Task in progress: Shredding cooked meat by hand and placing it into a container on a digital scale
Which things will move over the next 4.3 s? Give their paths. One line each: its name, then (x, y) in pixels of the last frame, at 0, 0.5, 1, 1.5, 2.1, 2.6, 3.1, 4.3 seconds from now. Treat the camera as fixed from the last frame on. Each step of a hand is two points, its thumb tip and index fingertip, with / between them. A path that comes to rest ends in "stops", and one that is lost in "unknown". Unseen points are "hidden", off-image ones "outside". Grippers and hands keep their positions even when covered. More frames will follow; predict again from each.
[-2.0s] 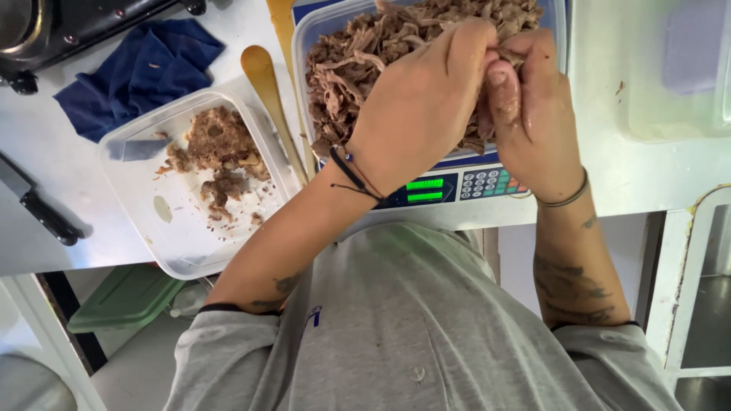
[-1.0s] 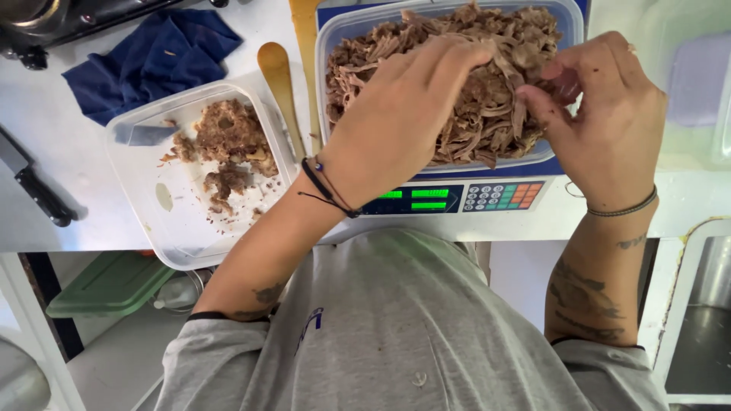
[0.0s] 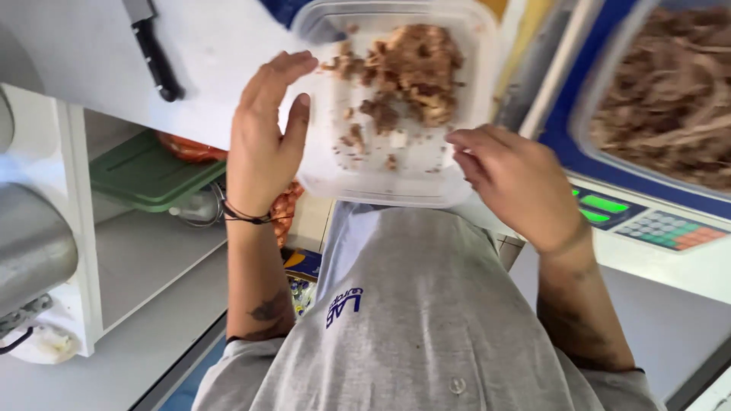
pale brown chunk of cooked meat: (382, 112) (381, 114) (372, 121) (511, 129) (708, 150) outside outside outside
left hand: (299, 97)/(315, 63) (289, 116)/(299, 90) (368, 125)/(374, 118) (446, 153)/(446, 104) (689, 175)/(660, 152) outside outside outside
right hand: (463, 155)/(456, 137) (382, 118)/(384, 114) (397, 142)/(392, 131) (510, 135)/(517, 115) (728, 147)/(726, 138) outside outside outside

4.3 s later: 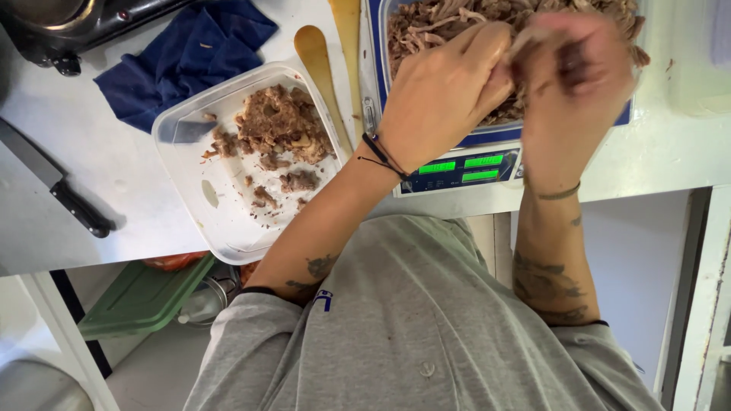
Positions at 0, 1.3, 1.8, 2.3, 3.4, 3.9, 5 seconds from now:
small brown chunk of cooked meat: (298, 180) (298, 180) (298, 180) (265, 174) stops
left hand: (492, 63)/(486, 62) (322, 71)/(311, 26) (231, 192)/(240, 181) (254, 197)/(252, 174) (252, 182)/(252, 160) (232, 172)/(232, 162) (232, 178)/(232, 172)
right hand: (568, 20)/(549, 26) (508, 28)/(503, 24) (333, 147)/(322, 135) (272, 183)/(256, 159) (275, 173)/(267, 164) (274, 155)/(283, 156) (281, 184)/(283, 165)

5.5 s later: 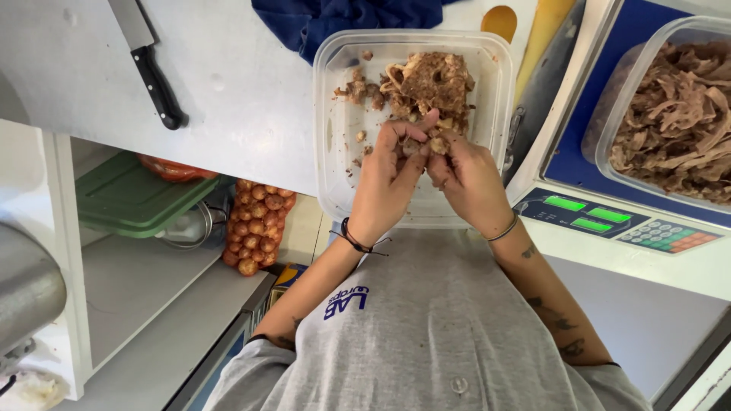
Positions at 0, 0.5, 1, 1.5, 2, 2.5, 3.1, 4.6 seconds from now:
small brown chunk of cooked meat: (423, 146) (426, 150) (430, 149) (435, 157) (422, 163) (326, 131) (434, 141) (537, 136)
left hand: (424, 151)/(426, 140) (425, 151)/(426, 146) (430, 156)/(432, 127) (416, 153)/(424, 155) (389, 148)/(403, 145) (298, 122)/(306, 112) (447, 153)/(445, 109) (494, 160)/(525, 131)
right hand: (433, 158)/(433, 153) (430, 158)/(432, 149) (435, 157)/(436, 152) (440, 147)/(438, 167) (457, 147)/(455, 182) (446, 157)/(455, 155) (454, 162)/(456, 129) (563, 150)/(570, 142)

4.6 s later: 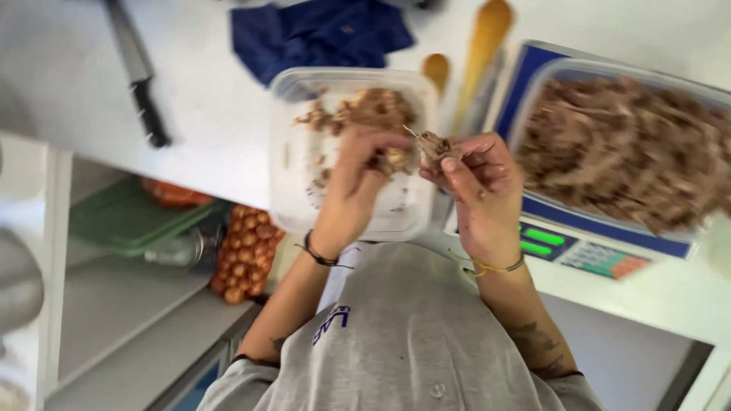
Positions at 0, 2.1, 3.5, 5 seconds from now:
small brown chunk of cooked meat: (434, 150) (369, 173) (342, 170) (367, 170)
left hand: (384, 163)/(406, 139) (380, 182)/(390, 151) (331, 184)/(337, 177) (364, 180)/(383, 207)

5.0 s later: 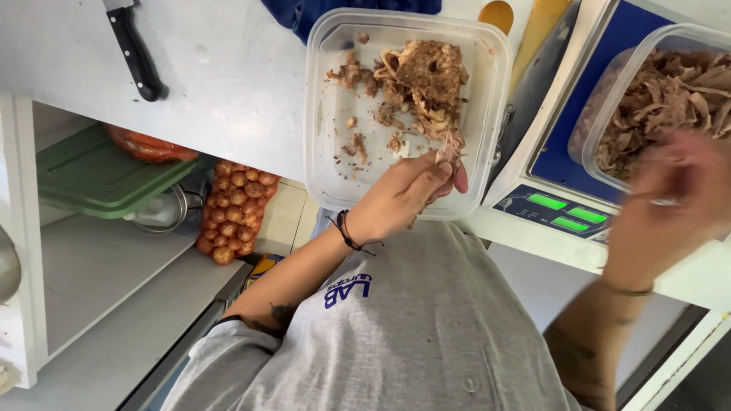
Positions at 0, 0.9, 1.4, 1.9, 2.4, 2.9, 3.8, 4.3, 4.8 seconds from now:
small brown chunk of cooked meat: (449, 151) (427, 162) (374, 157) (366, 178) (385, 178) (394, 164) (419, 144) (465, 179) (438, 152)
left hand: (447, 163)/(461, 193) (415, 181)/(424, 185) (371, 169)/(372, 150) (365, 177)/(374, 178) (383, 181)/(389, 170) (383, 174)/(386, 166) (408, 147)/(410, 148) (461, 176)/(456, 186) (428, 151)/(448, 135)
right hand: (631, 146)/(621, 140) (429, 165)/(434, 155) (378, 166)/(381, 171) (365, 194)/(384, 211) (394, 182)/(400, 207) (406, 158)/(397, 171) (656, 188)/(664, 176) (470, 191)/(474, 175) outside

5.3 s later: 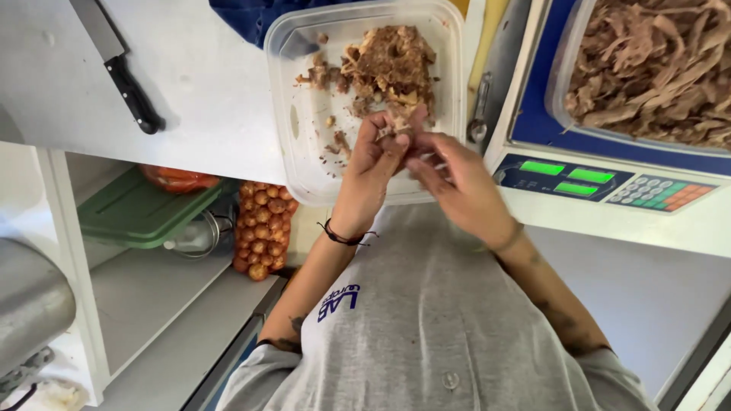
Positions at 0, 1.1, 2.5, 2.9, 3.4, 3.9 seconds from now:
small brown chunk of cooked meat: (397, 126) (410, 136) (347, 145) (348, 135) (479, 135) outside
left hand: (401, 139)/(401, 125) (408, 150)/(403, 137) (340, 164)/(339, 164) (346, 153)/(346, 148) (458, 146)/(460, 142) (675, 89)/(710, 47)
right hand: (421, 160)/(414, 142) (412, 134)/(411, 132) (376, 116)/(395, 116) (372, 137)/(366, 120) (501, 137)/(496, 138) outside/(711, 126)

